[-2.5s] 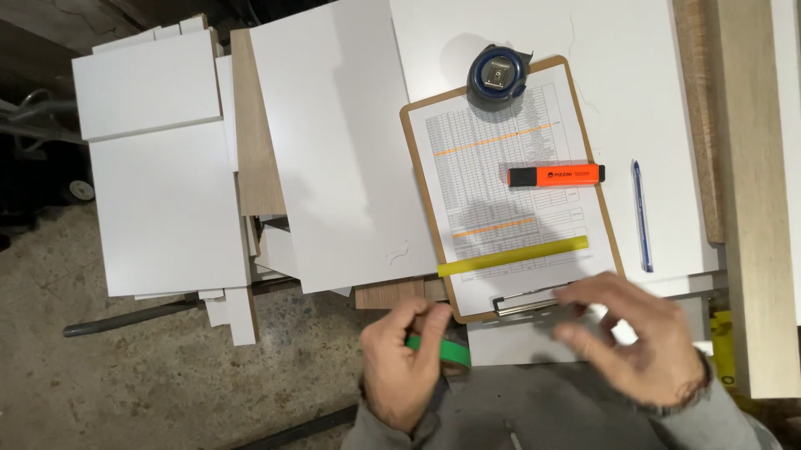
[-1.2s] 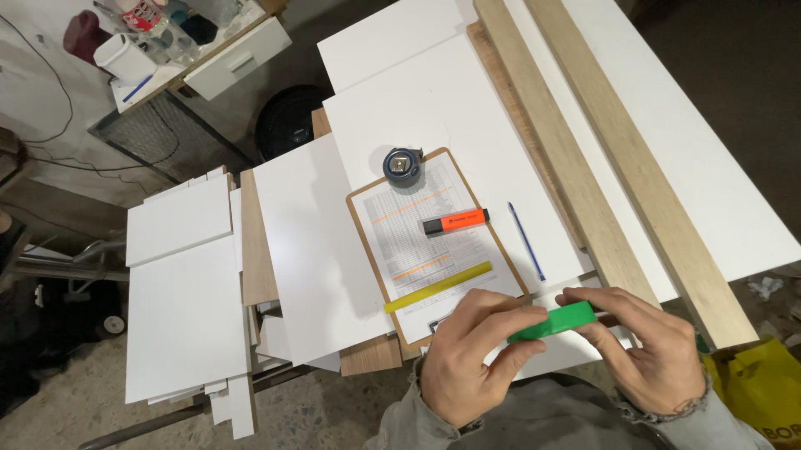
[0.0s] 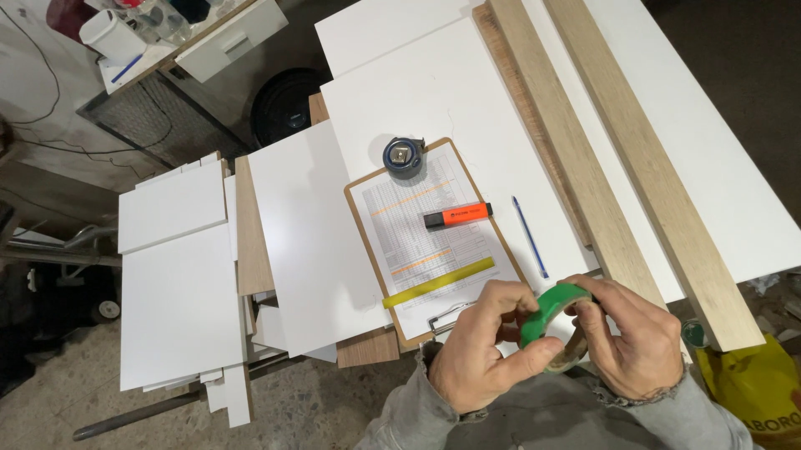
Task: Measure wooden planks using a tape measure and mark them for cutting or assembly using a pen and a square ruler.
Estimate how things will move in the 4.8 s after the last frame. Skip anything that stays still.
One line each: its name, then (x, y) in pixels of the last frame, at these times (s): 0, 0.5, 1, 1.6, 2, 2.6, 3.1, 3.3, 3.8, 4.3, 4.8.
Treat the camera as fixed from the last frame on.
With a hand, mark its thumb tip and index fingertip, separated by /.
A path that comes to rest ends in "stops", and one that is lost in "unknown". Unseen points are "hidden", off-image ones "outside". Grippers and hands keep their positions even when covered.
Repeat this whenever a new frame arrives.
roll of green masking tape: (557, 325) (557, 326) (564, 325) (565, 331) (563, 332) (564, 327) (540, 297) (555, 295) (573, 284) (578, 276) (584, 280)
strip of green tape: hidden hidden hidden hidden hidden hidden hidden (508, 277) (517, 282) (520, 278) (530, 279)
left hand: (556, 345)/(530, 329) (554, 343)/(539, 317) (534, 325)/(529, 299) (529, 318)/(524, 311) (518, 329)/(516, 324) (538, 313)/(524, 295) (491, 263)/(483, 265) (484, 261)/(478, 265) (485, 262)/(475, 266) (490, 262)/(482, 267) (497, 262)/(488, 265)
right hand: (579, 300)/(574, 277) (577, 298)/(574, 274) (578, 291)/(574, 269) (573, 301)/(570, 276) (573, 303)/(562, 286) (567, 300)/(554, 284) (557, 318)/(554, 328) (559, 308)/(561, 312) (549, 287)/(574, 299) (558, 280)/(579, 291) (566, 282)/(586, 295)

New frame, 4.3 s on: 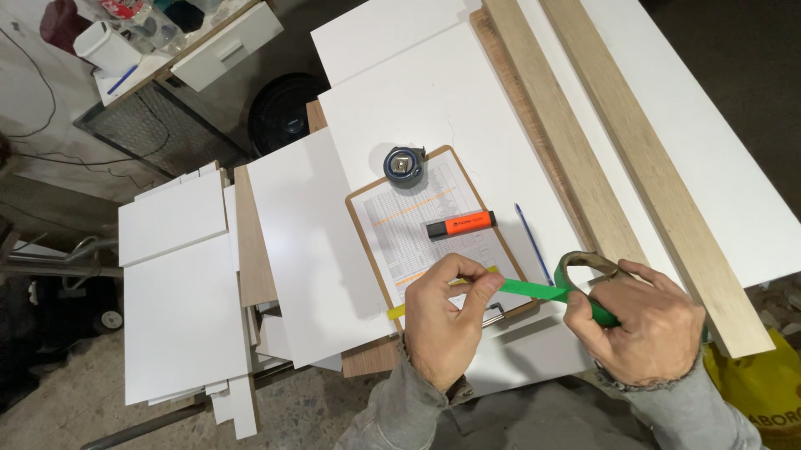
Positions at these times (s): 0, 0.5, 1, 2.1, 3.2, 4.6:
roll of green masking tape: (591, 288) (597, 291) (605, 298) (595, 287) outside (736, 287)
strip of green tape: (531, 290) (541, 290) (552, 297) (613, 213) (601, 239) (661, 237)
left hand: (499, 276)/(491, 280) (506, 275)/(497, 277) (519, 287)/(508, 288) (600, 334)/(562, 268) (598, 229)/(573, 220) (718, 324)/(708, 301)
right hand: (569, 290)/(591, 300) (578, 292)/(598, 304) (587, 295)/(600, 309) (611, 330)/(593, 313) outside/(791, 343) (693, 333)/(696, 313)

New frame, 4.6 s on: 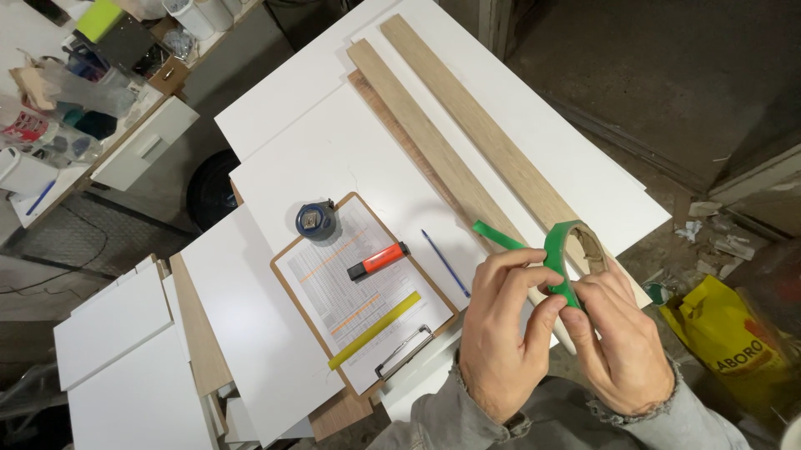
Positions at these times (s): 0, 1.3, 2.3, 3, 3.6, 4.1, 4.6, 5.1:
roll of green masking tape: (574, 262) (569, 257) (567, 253) (555, 238) (543, 247) (520, 242) (532, 247) (517, 252)
left hand: (561, 298)/(550, 281) (550, 292)/(546, 283) (539, 276)/(533, 263) (526, 269)/(519, 258) (510, 257)/(492, 255) (480, 238)/(465, 235) (483, 238)/(467, 237) (471, 247)/(455, 245)
right hand: (564, 309)/(563, 291) (555, 307)/(557, 283) (547, 305)/(551, 284) (541, 290)/(541, 263) (520, 283)/(534, 277) (516, 274)/(517, 284) (525, 264)/(532, 289) (522, 263)/(530, 296)

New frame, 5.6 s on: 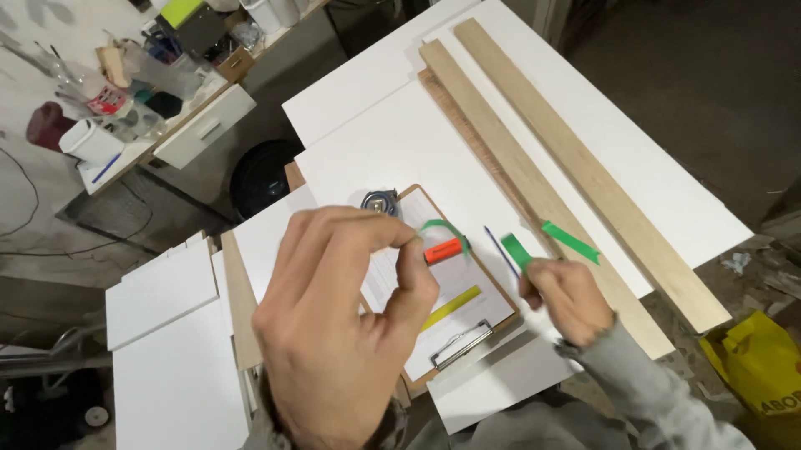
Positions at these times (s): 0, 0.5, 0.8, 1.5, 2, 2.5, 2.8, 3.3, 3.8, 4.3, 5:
roll of green masking tape: (518, 256) (449, 207) stops
strip of green tape: (571, 243) (571, 243) (563, 239) (657, 354) (645, 347) (633, 338) (633, 335) (638, 330) (634, 322) (641, 329) (652, 338)
strip of green tape: (446, 226) (388, 288) (450, 302) (525, 318) (578, 346) (603, 376) (604, 378) (599, 370) (609, 356) (669, 323) (706, 298)
left hand: (403, 238)/(387, 230) (378, 298)/(365, 290) (439, 313)/(426, 302) (520, 331)/(502, 321) (575, 354)/(552, 343) (602, 381)/(572, 362) (604, 385)/(578, 363) (600, 377)/(575, 358) (609, 363)/(586, 342) (678, 305)/(655, 301) (715, 283)/(691, 282)
right hand: (534, 260)/(527, 289) (567, 289)/(595, 254) (572, 252)/(573, 228) (657, 322)/(648, 321) (634, 315)/(633, 315) (620, 307)/(618, 299) (618, 312)/(611, 289) (619, 311)/(615, 263) (632, 330)/(638, 268) (679, 354)/(675, 353) (723, 321)/(716, 328)

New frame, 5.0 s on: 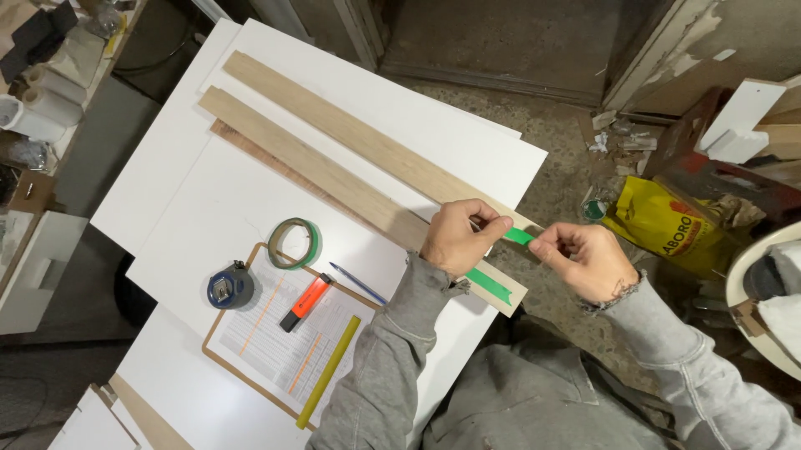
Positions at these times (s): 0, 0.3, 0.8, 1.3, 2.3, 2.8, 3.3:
strip of green tape: (489, 286) (489, 286) (489, 286) (489, 286) (494, 304) (451, 275) (456, 326)
strip of green tape: (514, 235) (512, 232) (512, 232) (508, 233) (505, 248) (488, 264) (485, 304)
long light wooden plank: (373, 149) (373, 149) (373, 149) (373, 149) (377, 160) (372, 160) (371, 178)
left hand: (509, 222)/(498, 227) (503, 216)/(490, 220) (507, 219)/(492, 219) (506, 223)/(463, 203) (469, 272)/(420, 284) (460, 257)/(405, 263) (515, 309)/(433, 328)
right hand: (534, 248)/(536, 254) (536, 241)/(542, 248) (533, 245)/(545, 249) (521, 243)/(560, 238) (520, 275)/(535, 236) (506, 285)/(499, 241) (417, 187)/(345, 216)

